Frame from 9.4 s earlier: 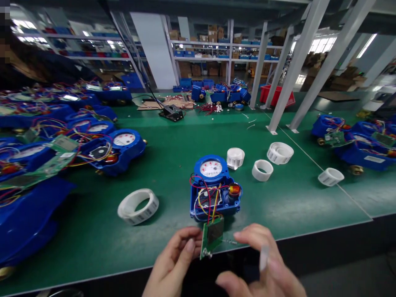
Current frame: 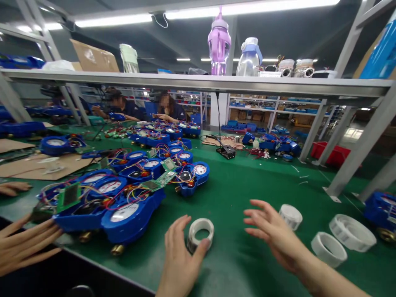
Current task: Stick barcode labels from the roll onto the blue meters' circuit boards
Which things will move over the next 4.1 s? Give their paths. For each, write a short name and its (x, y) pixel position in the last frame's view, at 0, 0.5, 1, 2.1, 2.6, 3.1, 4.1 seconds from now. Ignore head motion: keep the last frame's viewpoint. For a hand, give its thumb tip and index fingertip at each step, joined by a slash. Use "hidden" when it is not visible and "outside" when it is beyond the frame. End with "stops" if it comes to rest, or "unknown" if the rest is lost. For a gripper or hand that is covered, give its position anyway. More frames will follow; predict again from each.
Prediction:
blue water meter: (192, 177) (199, 179) (205, 180) (269, 229) (276, 229) (297, 236) (281, 232)
green circuit board wired to a blue meter: (166, 177) (175, 179) (182, 181) (287, 287) (298, 290) outside (300, 291)
large white barcode label roll: (200, 235) (195, 231) (191, 228) stops
blue water meter: (132, 214) (132, 214) (148, 205) hidden (175, 202) stops

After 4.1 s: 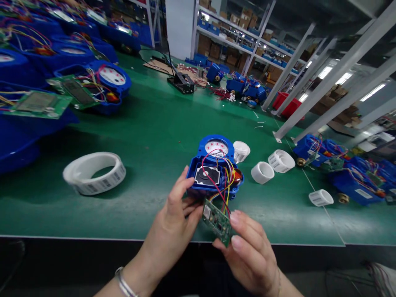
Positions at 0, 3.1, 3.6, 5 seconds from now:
green circuit board wired to a blue meter: (217, 221) (258, 212) (257, 215) (224, 213)
large white barcode label roll: (95, 173) (90, 179) (168, 212) (167, 146)
left hand: (200, 207)/(194, 182) (93, 193)/(93, 180) (175, 220)/(175, 207) (175, 157)/(172, 156)
right hand: (228, 244)/(229, 248) (276, 195)/(267, 176) (278, 205)/(269, 184) (246, 227)/(240, 208)

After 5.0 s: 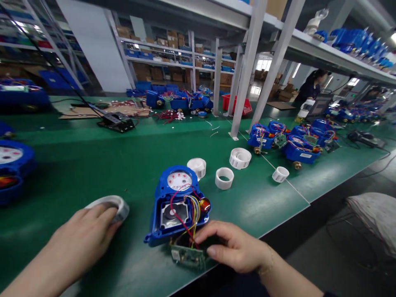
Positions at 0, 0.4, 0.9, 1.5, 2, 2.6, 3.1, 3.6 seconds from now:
blue water meter: (178, 205) (170, 211) (159, 212) (161, 205) (164, 210) (171, 218) stops
green circuit board wired to a blue meter: (188, 257) (197, 246) (188, 250) (189, 241) stops
large white barcode label roll: (108, 211) (96, 214) stops
small white barcode label roll: (196, 168) (196, 168) (191, 173) (204, 176) (249, 245) (272, 292) (234, 280) (225, 271)
left hand: (122, 220)/(119, 219) (134, 215)/(130, 198) (134, 224)/(133, 209) (145, 212)/(130, 196) (156, 222)/(156, 199) (243, 292)/(236, 266) outside outside/(230, 282)
right hand: (211, 261)/(198, 245) (213, 240)/(209, 230) (194, 176)/(189, 170) (210, 175)/(209, 176) (260, 235)/(262, 232) (280, 288)/(271, 273) (275, 200)/(263, 210) outside

